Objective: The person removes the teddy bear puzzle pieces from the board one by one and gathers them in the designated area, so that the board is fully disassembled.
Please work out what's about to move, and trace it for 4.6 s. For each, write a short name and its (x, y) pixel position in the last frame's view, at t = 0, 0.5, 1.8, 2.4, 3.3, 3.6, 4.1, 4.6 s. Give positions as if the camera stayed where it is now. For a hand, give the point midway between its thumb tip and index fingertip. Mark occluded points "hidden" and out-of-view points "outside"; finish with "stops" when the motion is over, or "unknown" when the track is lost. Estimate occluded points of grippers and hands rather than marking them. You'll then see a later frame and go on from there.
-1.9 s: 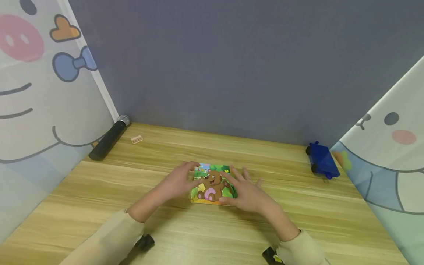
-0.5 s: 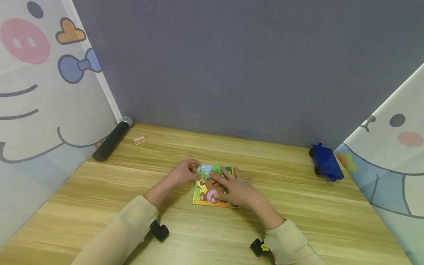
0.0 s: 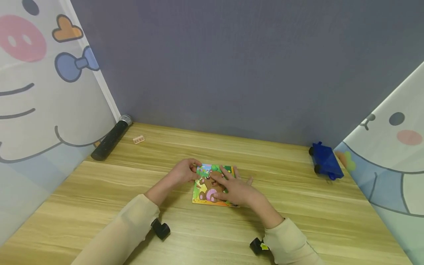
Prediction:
blue and green corner puzzle piece: (203, 170) (205, 170) (197, 166) (183, 165) (157, 161) (151, 161) (143, 160) (140, 160)
left hand: (199, 175) (200, 173) (189, 167) (174, 165) (148, 161) (141, 161) (132, 160) (129, 159)

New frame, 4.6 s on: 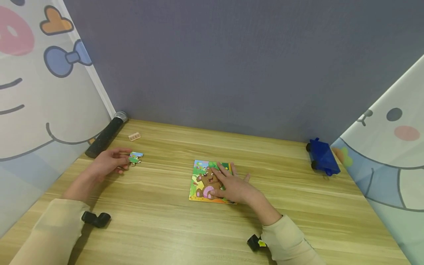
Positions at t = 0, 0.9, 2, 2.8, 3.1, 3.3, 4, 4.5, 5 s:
left hand: (125, 156) (143, 155) (201, 169) (208, 172) stops

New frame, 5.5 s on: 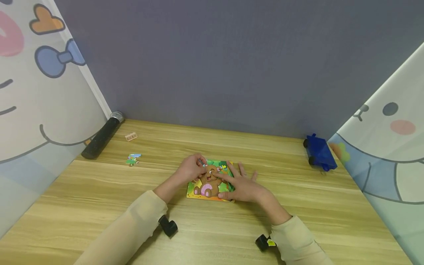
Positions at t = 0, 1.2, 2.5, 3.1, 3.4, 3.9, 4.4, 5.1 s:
brown and green bear head puzzle piece: (209, 166) (200, 159) (169, 159) (158, 159) (153, 159) stops
left hand: (206, 170) (192, 161) (158, 158) (146, 157) (141, 157) (139, 156) (156, 154) (189, 164)
right hand: (215, 186) (221, 178) unknown

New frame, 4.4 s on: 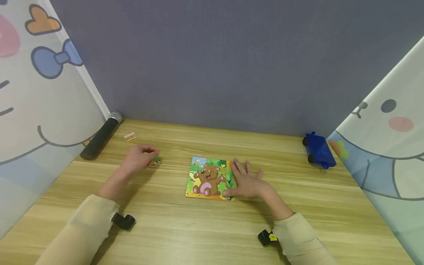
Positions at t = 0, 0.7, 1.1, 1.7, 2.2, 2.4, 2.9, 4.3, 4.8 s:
left hand: (155, 154) (188, 164) (206, 170) (218, 171) (218, 169) (218, 168) (217, 168) (218, 164) (210, 163)

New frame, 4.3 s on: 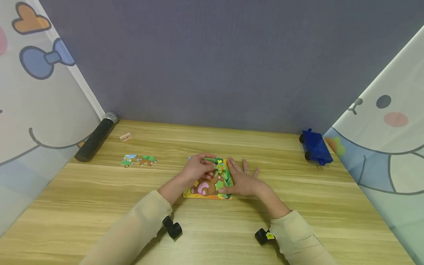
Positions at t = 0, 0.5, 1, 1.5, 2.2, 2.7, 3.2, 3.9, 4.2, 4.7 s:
green and yellow corner puzzle piece: (219, 164) (212, 163) (198, 162) (186, 161) (173, 161) (168, 161) stops
left hand: (215, 164) (207, 162) (192, 162) (178, 160) (165, 159) (159, 160) (158, 160) (171, 166) (182, 171) (188, 175)

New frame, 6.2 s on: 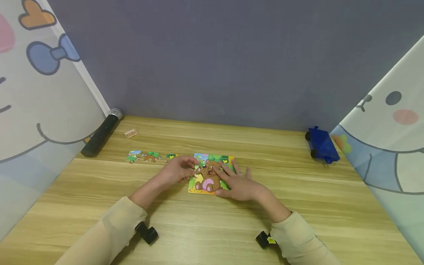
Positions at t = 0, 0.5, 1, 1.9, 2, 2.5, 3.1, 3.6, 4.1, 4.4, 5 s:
brown bear arm puzzle piece: (201, 172) (201, 171) (199, 169) (174, 166) (171, 166) (157, 168) (142, 170) (131, 171) (129, 171) (129, 171) hidden
left hand: (195, 171) (195, 170) (191, 166) (164, 163) (162, 163) (147, 165) (132, 167) (122, 168) (118, 166) (119, 165) (151, 168)

